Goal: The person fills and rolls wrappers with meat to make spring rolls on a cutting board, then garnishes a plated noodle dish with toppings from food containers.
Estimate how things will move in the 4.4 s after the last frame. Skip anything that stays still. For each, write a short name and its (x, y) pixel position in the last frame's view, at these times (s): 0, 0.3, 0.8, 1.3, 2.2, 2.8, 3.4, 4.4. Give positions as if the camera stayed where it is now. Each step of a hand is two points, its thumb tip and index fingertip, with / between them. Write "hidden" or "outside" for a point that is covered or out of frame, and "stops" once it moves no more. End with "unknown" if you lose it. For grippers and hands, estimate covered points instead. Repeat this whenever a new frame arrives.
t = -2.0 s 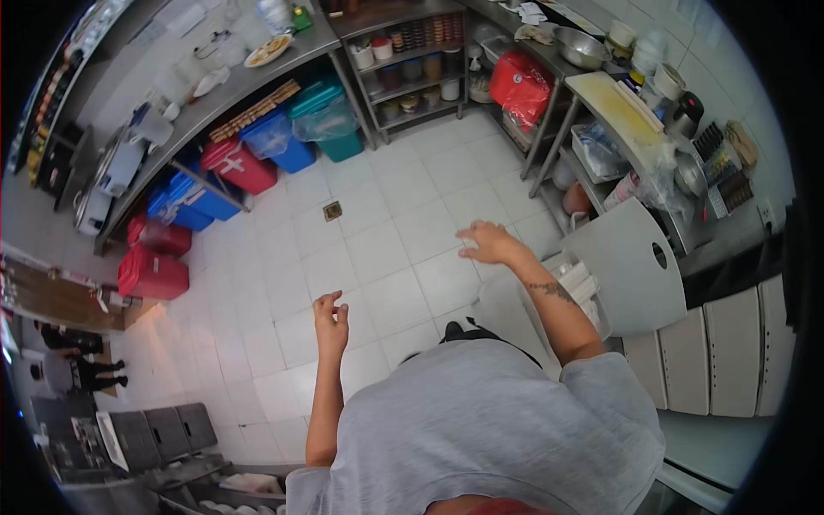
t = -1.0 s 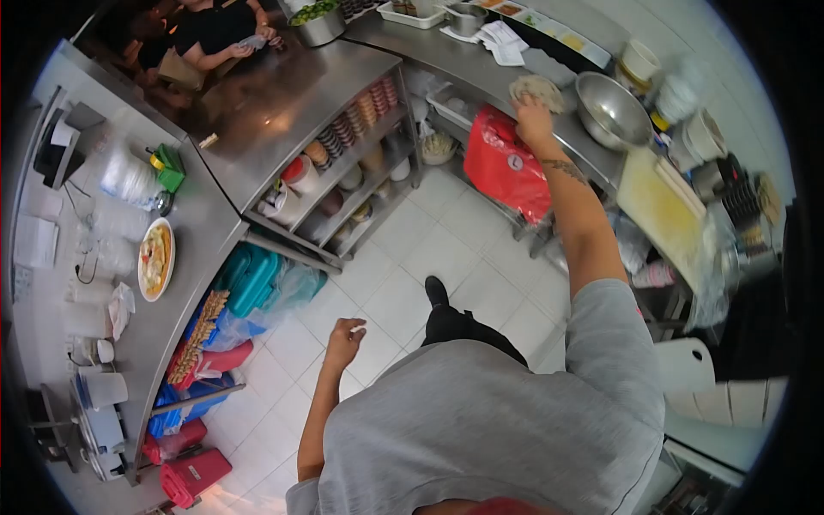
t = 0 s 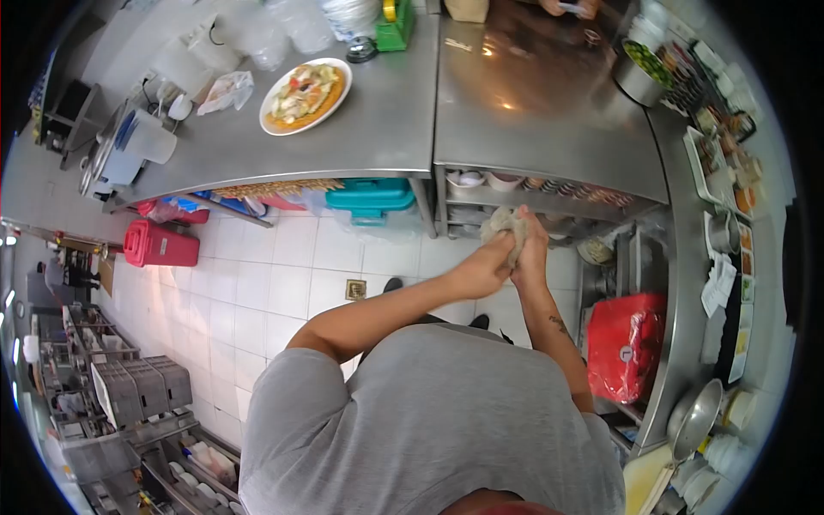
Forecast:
beige cleaning cloth: (503, 232) (386, 165) (325, 130) (377, 146) (434, 158) (543, 346) (644, 355) (685, 346)
white plate of noodles: (305, 97) (305, 97) (312, 95) (364, 96) (437, 96) (577, 120) (649, 142) (673, 141)
left hand: (514, 264)/(523, 236) (300, 149)/(312, 148) (273, 107)/(277, 109) (314, 101)/(318, 102) (379, 100)/(385, 100) (528, 109)/(531, 113) (618, 129)/(616, 133) (753, 218)/(750, 206)
right hand: (525, 209)/(510, 212) (399, 132)/(393, 146) (330, 111)/(327, 116) (382, 123)/(400, 117) (445, 141)/(471, 137) (562, 339)/(562, 336) (658, 355)/(662, 359) (687, 343)/(698, 347)

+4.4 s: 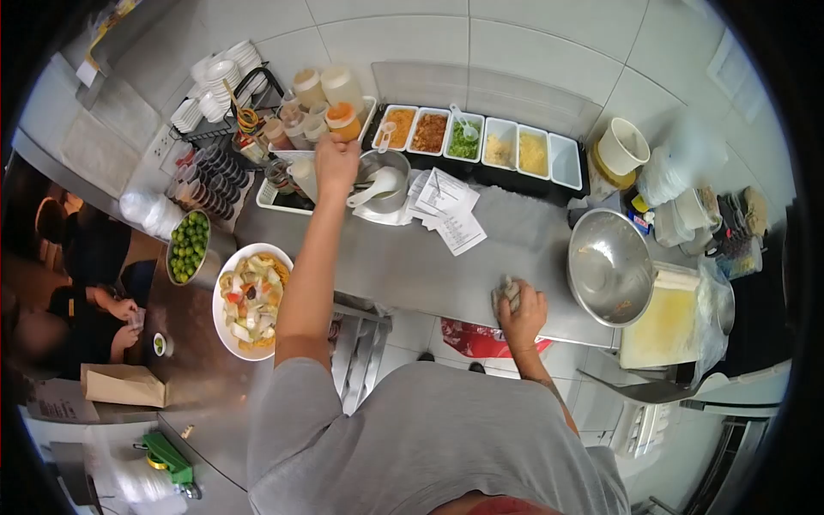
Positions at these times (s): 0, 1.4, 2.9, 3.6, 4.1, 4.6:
dark sauce squeeze bottle: (295, 125) (242, 96) (208, 300) (306, 119) (295, 123) (295, 123)
translucent white squeeze bottle: (304, 176) (304, 176) (304, 176) (304, 176) (309, 171) (208, 249)
left hand: (355, 142)/(340, 140) (277, 89)/(245, 95) (222, 326)/(209, 306) (320, 128)/(305, 105) (322, 176)/(301, 164) (220, 266)/(200, 235)

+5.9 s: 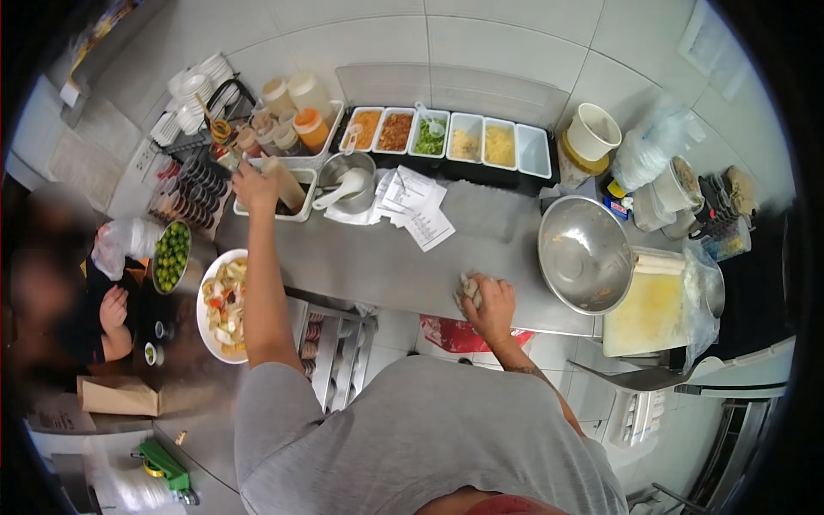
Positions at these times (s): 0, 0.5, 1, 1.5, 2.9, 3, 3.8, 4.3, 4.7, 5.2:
small clear plastic spoon: (430, 122) (436, 125) (437, 131) (416, 134) (216, 308) (215, 310) (432, 132) (406, 125) (204, 240) (204, 295)
left hand: (269, 169)/(242, 160) (420, 119)/(432, 115) (426, 131)/(427, 129) (409, 140)/(401, 142) (208, 326)/(207, 318) (204, 329)/(203, 320) (419, 142)/(418, 138) (401, 126)/(400, 128) (193, 252)/(192, 252) (203, 308)/(196, 296)

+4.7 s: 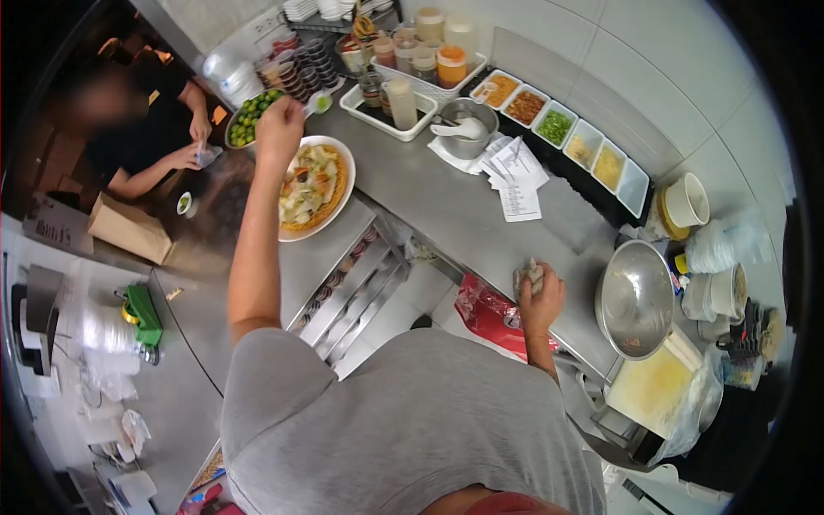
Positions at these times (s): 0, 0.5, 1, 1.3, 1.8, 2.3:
beige cleaning cloth: (529, 277) (529, 277) (528, 278) (529, 278) (499, 229) (441, 234)
white plate of noodles: (309, 188) (309, 188) (309, 188) (309, 188) (303, 185) (276, 201)
small clear plastic spoon: (317, 104) (281, 160) (459, 128) (555, 129) (555, 129) hidden
left hand: (299, 110)/(297, 111) (274, 172)/(273, 157) (528, 98)/(532, 95) (515, 114)/(513, 107) (277, 227)/(287, 231) (245, 239)/(250, 237)
right hand: (527, 281)/(539, 264) (527, 281)/(540, 265) (527, 281)/(542, 265) (527, 282)/(539, 265) (496, 230)/(508, 212) (434, 243)/(441, 225)

